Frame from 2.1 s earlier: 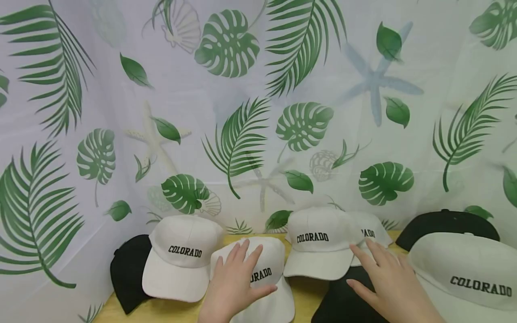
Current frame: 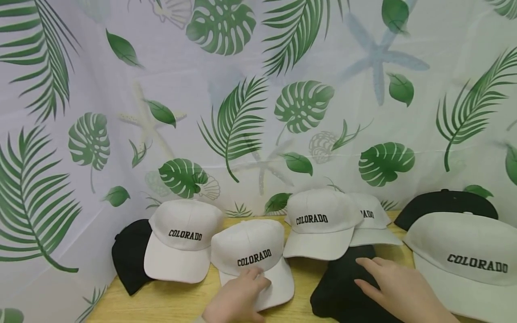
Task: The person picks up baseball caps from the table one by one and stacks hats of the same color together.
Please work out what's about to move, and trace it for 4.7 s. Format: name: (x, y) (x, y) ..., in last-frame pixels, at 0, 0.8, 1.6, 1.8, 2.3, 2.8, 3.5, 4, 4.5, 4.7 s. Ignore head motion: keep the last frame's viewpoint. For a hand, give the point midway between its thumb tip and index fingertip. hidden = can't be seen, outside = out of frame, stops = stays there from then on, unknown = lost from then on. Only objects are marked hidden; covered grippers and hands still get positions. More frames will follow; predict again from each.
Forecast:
white Colorado baseball cap: (252, 260) (249, 271) (247, 281) (246, 281) (246, 282) (247, 280) (247, 282) (252, 283) stops
left hand: (274, 290) (263, 301) (264, 316) (262, 316) (230, 249) (230, 231) (230, 235) (234, 232) stops
right hand: (356, 266) (351, 266) (349, 267) (349, 267) (343, 268) (319, 259) (284, 234) stops

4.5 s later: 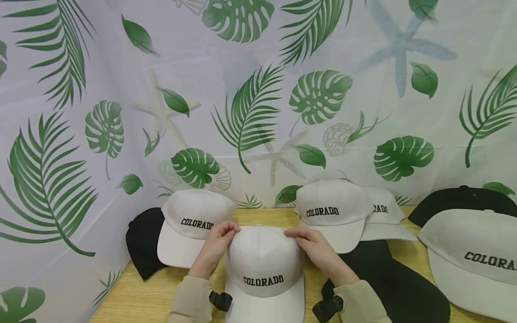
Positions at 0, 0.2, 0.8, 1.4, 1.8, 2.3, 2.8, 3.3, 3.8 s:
left hand: (248, 225) (248, 225) (243, 222) (243, 222) (243, 222) (221, 218) (226, 223) (235, 227) (238, 226)
right hand: (295, 230) (295, 229) (291, 233) (287, 241) (287, 242) (286, 242) (295, 235) (317, 232) (316, 236)

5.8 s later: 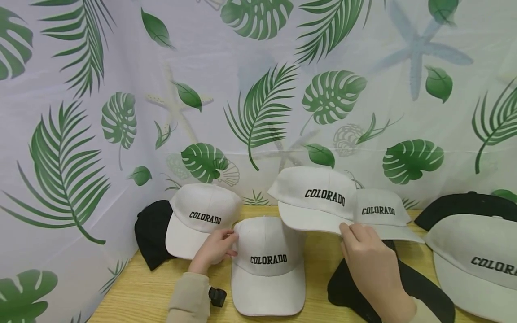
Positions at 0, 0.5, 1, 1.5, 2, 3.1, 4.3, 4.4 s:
white Colorado baseball cap: (268, 266) (264, 298) (264, 298) (264, 298) hidden hidden hidden hidden
white Colorado baseball cap: (315, 200) (280, 230) (269, 247) (269, 256) (269, 263) (271, 266) (274, 270) (274, 270)
left hand: (247, 227) (238, 217) (241, 226) (243, 235) (245, 237) (245, 226) (246, 231) (247, 231)
right hand: (343, 224) (313, 256) (293, 270) (282, 284) (286, 298) (313, 226) stops

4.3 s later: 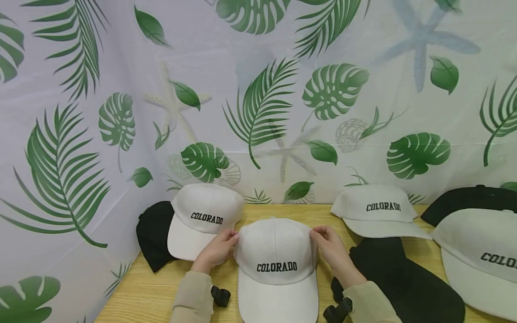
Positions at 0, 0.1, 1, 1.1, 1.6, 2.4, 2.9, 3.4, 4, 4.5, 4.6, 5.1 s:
right hand: (316, 224) (316, 224) (313, 230) (313, 230) (317, 230) (318, 227) (320, 226) (321, 226) (331, 214) (372, 213) (378, 216) (395, 228)

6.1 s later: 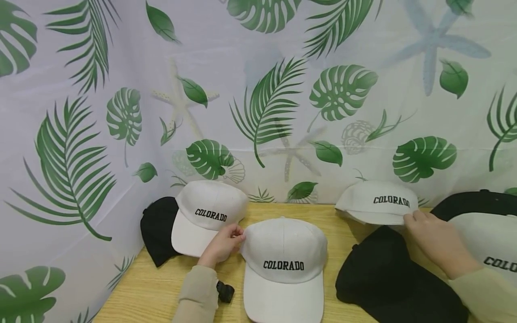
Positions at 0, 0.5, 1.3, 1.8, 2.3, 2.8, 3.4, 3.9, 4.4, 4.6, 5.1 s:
white Colorado baseball cap: (284, 269) (285, 268) (286, 270) (287, 287) (274, 309) (274, 309) hidden hidden hidden hidden hidden
white Colorado baseball cap: (378, 203) (376, 186) (325, 204) (295, 229) (287, 247) (287, 260) (284, 269) stops
left hand: (254, 230) (254, 230) (255, 230) (254, 230) (255, 226) (256, 236) (253, 239) (254, 238) (253, 236) (252, 235) (252, 260)
right hand: (410, 218) (420, 210) (398, 231) (341, 248) (311, 272) (299, 296) (298, 307) (298, 308) (306, 298) (316, 285) (324, 269)

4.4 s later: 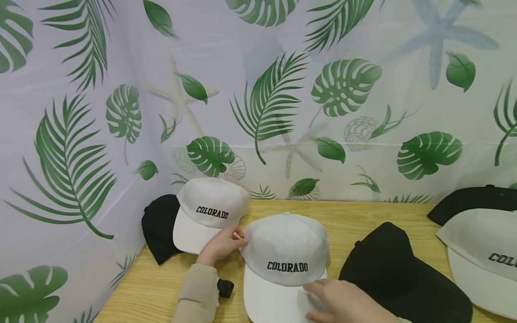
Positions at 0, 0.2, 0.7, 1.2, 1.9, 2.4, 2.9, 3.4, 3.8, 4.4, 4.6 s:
left hand: (254, 234) (254, 232) (253, 258) (262, 265) (260, 264) (259, 262) (258, 260) (258, 263) (260, 263) (262, 258) (262, 259)
right hand: (308, 296) (318, 283) (325, 267) (325, 265) (324, 274) (322, 277) stops

